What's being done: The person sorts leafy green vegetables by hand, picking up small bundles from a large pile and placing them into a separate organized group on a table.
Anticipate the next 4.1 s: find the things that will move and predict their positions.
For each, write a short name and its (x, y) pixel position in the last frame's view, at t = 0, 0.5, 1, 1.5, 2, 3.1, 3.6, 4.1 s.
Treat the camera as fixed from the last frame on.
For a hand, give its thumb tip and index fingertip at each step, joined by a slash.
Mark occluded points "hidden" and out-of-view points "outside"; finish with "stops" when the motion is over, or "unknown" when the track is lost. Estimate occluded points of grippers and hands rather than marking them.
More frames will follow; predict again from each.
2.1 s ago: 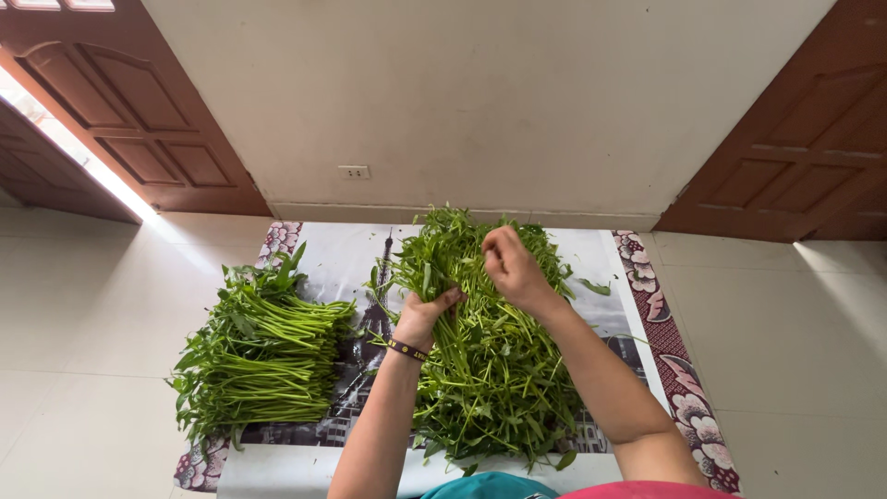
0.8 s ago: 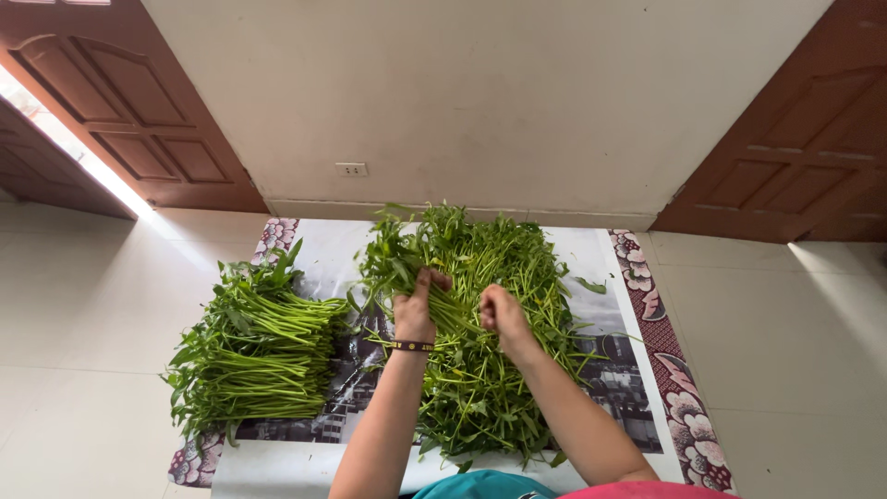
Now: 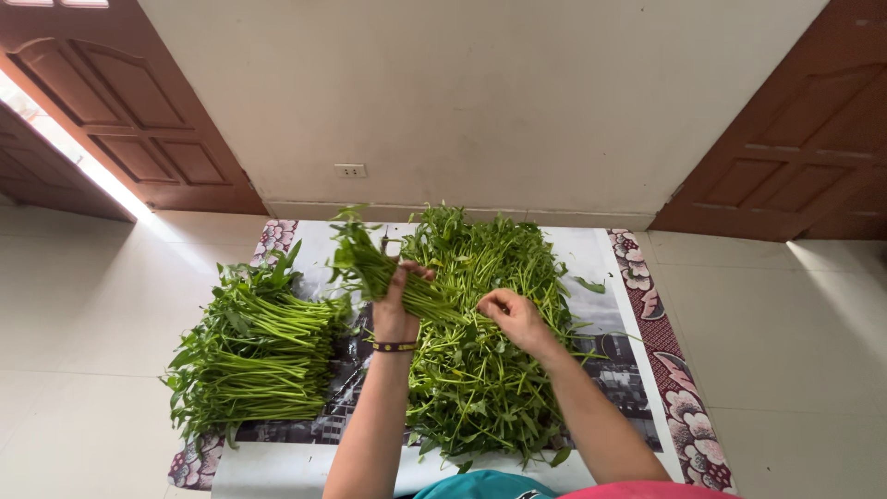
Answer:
bundle of leafy green stems: (389, 279) (396, 279) (399, 284) (411, 283) (364, 293) (243, 335) (253, 328) (266, 319)
left hand: (401, 271)/(401, 265) (411, 278)/(410, 263) (404, 272)/(404, 266) (412, 275)/(423, 269) (383, 282)/(392, 275) (233, 372)/(226, 373) (268, 338)/(256, 317) (265, 322)/(256, 310)
right hand: (480, 304)/(483, 302) (476, 297)/(480, 302) (481, 304)/(484, 306) (490, 271)/(459, 267) (463, 270)/(436, 269) (277, 364)/(265, 326) (303, 338)/(298, 310) (399, 290)/(412, 277)

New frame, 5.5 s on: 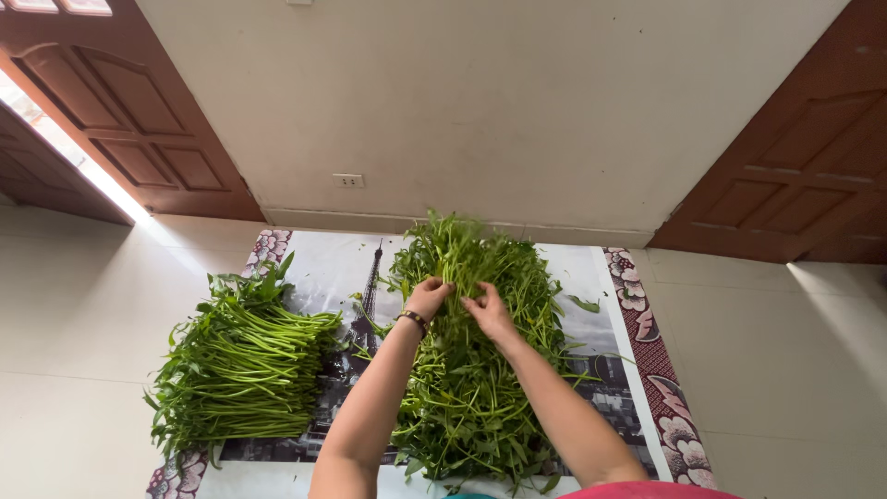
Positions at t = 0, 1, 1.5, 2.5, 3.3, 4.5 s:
loose handful of leafy green stems: (456, 261) (451, 279) (451, 279) (451, 279) (449, 287) (449, 289)
left hand: (454, 284)/(452, 285) (456, 304)/(460, 296) (411, 306)/(409, 304) (461, 303)/(452, 293) (453, 300)/(457, 299) (445, 303)/(446, 303)
right hand: (466, 298)/(477, 284) (481, 359)/(483, 357) (458, 341)/(455, 358) (472, 340)/(478, 335) (468, 318)/(466, 316) (473, 318)/(476, 308)

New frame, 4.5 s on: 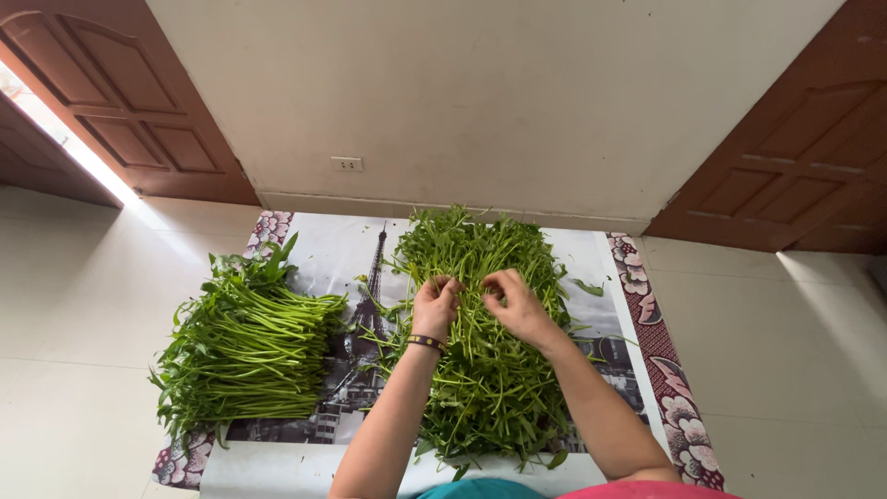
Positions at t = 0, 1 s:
left hand: (452, 282)/(453, 283) (449, 261)/(447, 264)
right hand: (482, 297)/(485, 286) (465, 295)/(464, 298)

